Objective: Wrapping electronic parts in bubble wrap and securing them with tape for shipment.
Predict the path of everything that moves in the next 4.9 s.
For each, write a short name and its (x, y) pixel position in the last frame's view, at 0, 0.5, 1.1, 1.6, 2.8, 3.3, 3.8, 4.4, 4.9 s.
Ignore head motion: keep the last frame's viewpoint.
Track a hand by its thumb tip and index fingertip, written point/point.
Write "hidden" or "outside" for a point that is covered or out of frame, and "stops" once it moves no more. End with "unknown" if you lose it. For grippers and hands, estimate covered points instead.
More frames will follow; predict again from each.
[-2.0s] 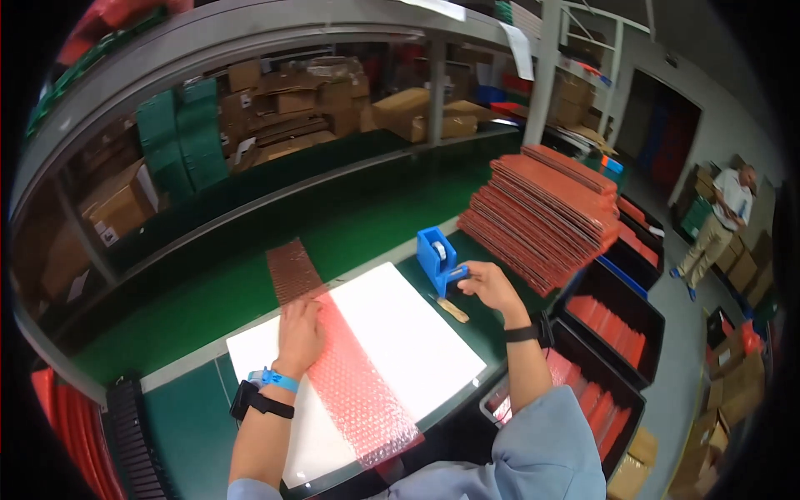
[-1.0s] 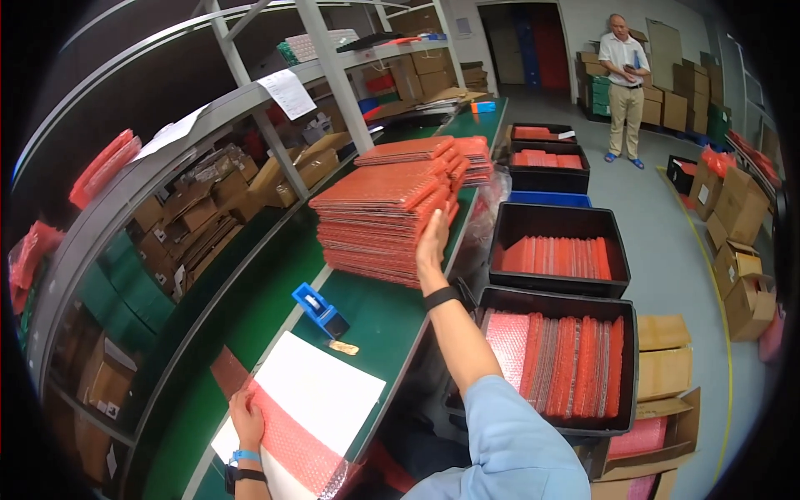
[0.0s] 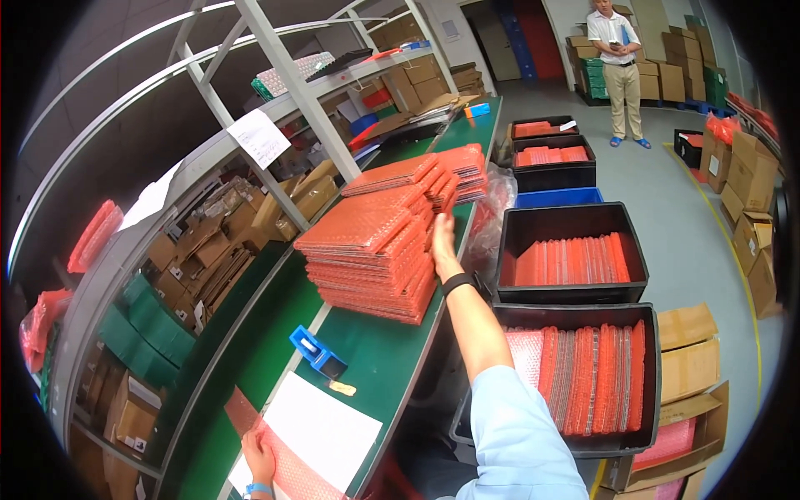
right hand: (449, 214)/(458, 211) (440, 184)/(445, 184) (457, 170)/(460, 169) (427, 164)/(444, 156) (306, 292)/(311, 236) (343, 246)/(342, 203) (332, 252)/(345, 219) (354, 294)/(382, 261) (407, 295)/(425, 279)

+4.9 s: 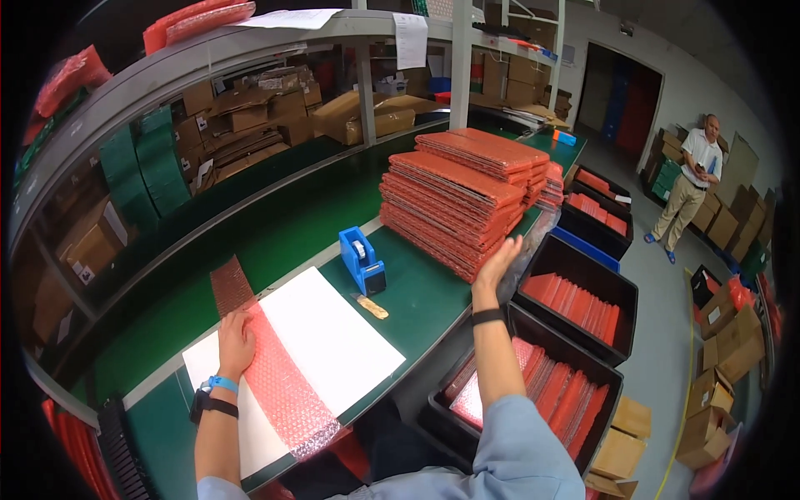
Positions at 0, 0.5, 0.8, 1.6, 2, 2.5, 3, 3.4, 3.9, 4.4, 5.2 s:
pink bubble wrap strip: (270, 365) (270, 365) (270, 365) (270, 365) (270, 365) (258, 423) (225, 370) (222, 372) (242, 401) (253, 426) (246, 427)
black perforated keyboard plate: hidden hidden hidden hidden (105, 396) (105, 396) (99, 390) (104, 365) (123, 349) (190, 386) (198, 391)
left hand: (248, 331)/(249, 319) (250, 331)/(251, 319) (249, 335)/(250, 323) (233, 341)/(233, 330) (230, 362)/(228, 349) (219, 432)/(213, 411) (216, 425)/(204, 405) (206, 424)/(191, 401) (202, 432)/(191, 410) (236, 491)/(227, 468) (239, 493)/(234, 472)
right hand: (512, 238)/(520, 234) (421, 258)/(409, 241) (429, 250)/(418, 239) (406, 263)/(393, 252) (370, 321)/(359, 308) (222, 439)/(207, 432) (98, 396)/(98, 380) (99, 385)/(100, 364) (125, 377)/(123, 354) (188, 418)/(185, 393) (195, 425)/(190, 403)

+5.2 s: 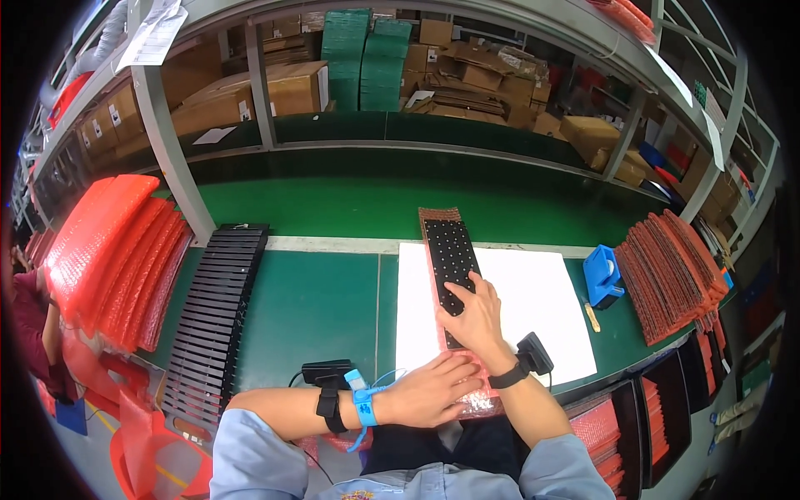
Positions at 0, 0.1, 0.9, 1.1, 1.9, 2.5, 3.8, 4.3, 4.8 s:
pink bubble wrap strip: (455, 337) (457, 338) (457, 339) (473, 327) (467, 305) (479, 299) (478, 327) (480, 327) (483, 313)
black perforated keyboard plate: (452, 278) (454, 277) (454, 277) (463, 279) (462, 269) (479, 265) (484, 310) (484, 304) (488, 284)
left hand: (464, 405)/(483, 379) (467, 405)/(485, 379) (466, 405)/(486, 378) (472, 400)/(492, 369) (474, 370)/(480, 331) (480, 388)/(492, 353) (485, 429)/(504, 412) (485, 373)/(492, 359) (489, 355)/(496, 342)
right hand: (441, 310)/(451, 285) (443, 310)/(452, 285) (443, 305)/(456, 278) (472, 213)/(483, 202) (456, 205)/(456, 206) (488, 194)/(477, 183) (498, 382)/(495, 354) (491, 320)/(491, 308) (496, 306)/(494, 297)

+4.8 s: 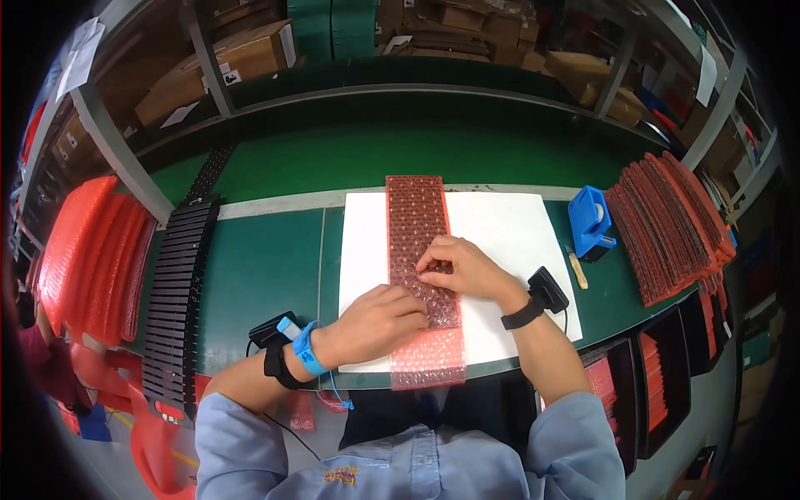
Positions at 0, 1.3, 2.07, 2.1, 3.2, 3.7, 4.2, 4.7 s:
pink bubble wrap strip: (422, 282) (421, 278) (421, 351) (421, 351) (421, 351) (421, 351) (425, 323) (422, 288)
black perforated keyboard plate: (210, 172) (247, 149) (432, 223) (433, 225) (420, 263) (416, 259) (418, 249) (422, 176)
left hand: (412, 340)/(420, 325) (255, 166)/(227, 153) (391, 256)/(454, 276) (392, 259)/(451, 276) (394, 285)/(382, 254) (393, 288)/(386, 241) (436, 361)/(473, 348) (446, 373)/(472, 353)
right hand: (426, 278)/(425, 266) (419, 249)/(423, 203) (478, 228)/(461, 205) (481, 228)/(465, 205) (441, 262)/(442, 251) (440, 251)/(448, 230) (416, 197)/(413, 185) (440, 97)/(426, 68)

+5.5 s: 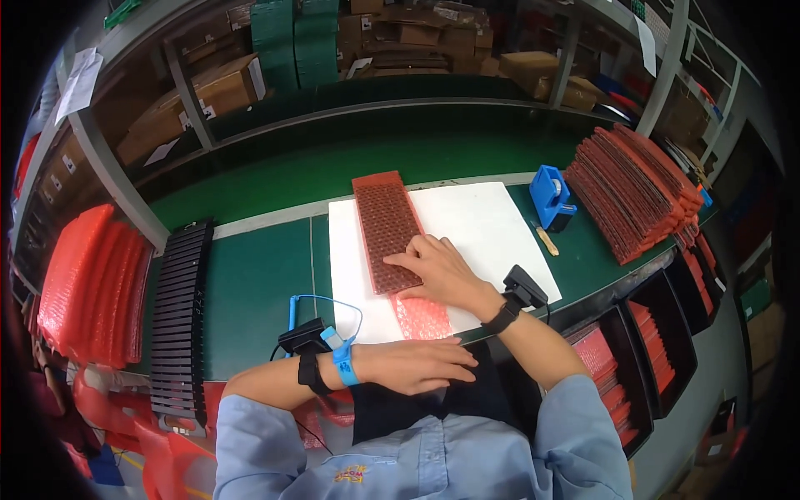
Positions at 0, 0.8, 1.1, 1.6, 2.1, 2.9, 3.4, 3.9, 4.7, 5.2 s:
pink bubble wrap strip: (400, 256) (417, 298) (420, 315) (430, 331) (403, 308) (443, 314) (444, 335) (419, 338) (430, 342) (427, 344)
left hand: (447, 382)/(476, 376) (396, 375)/(410, 363) (408, 396)/(421, 393) (439, 422)/(443, 407) (434, 390)/(427, 384) (451, 417)/(457, 404) (468, 433)/(467, 422) (449, 462)/(451, 447) (440, 320)/(456, 300) (435, 321)/(446, 312)
right hand: (407, 291)/(392, 262) (418, 319)/(406, 277) (468, 388)/(455, 359) (463, 422)/(461, 413) (448, 431)/(444, 418) (472, 409)/(463, 379) (477, 411)/(473, 404) (455, 407)/(445, 395) (454, 415)/(448, 410) (451, 411)/(445, 407)

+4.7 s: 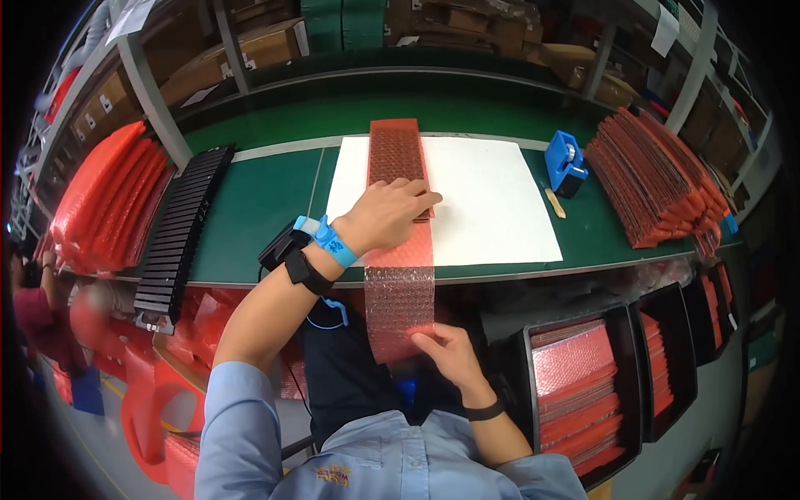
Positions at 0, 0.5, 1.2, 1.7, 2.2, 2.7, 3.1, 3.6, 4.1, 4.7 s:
pink bubble wrap strip: (400, 244) (398, 250) (406, 251) (413, 246) (419, 239) (411, 244) (409, 249) (412, 248) (413, 245) (401, 217)
left hand: (413, 218)/(432, 201) (409, 223)/(423, 217) (417, 224)/(432, 216) (434, 221)/(443, 212) (424, 222)/(435, 212) (418, 226)/(427, 216) (418, 225)/(429, 216) (419, 227)/(429, 218) (420, 225)/(430, 217) (412, 214)/(427, 197)
right hand: (414, 338)/(409, 332) (413, 335)/(407, 331) (413, 335)/(407, 331) (415, 359)/(413, 358) (497, 337)/(486, 331) (467, 360)/(468, 350) (471, 397)/(459, 399) (469, 362)/(470, 346) (444, 366)/(438, 350) (428, 315)/(432, 295)

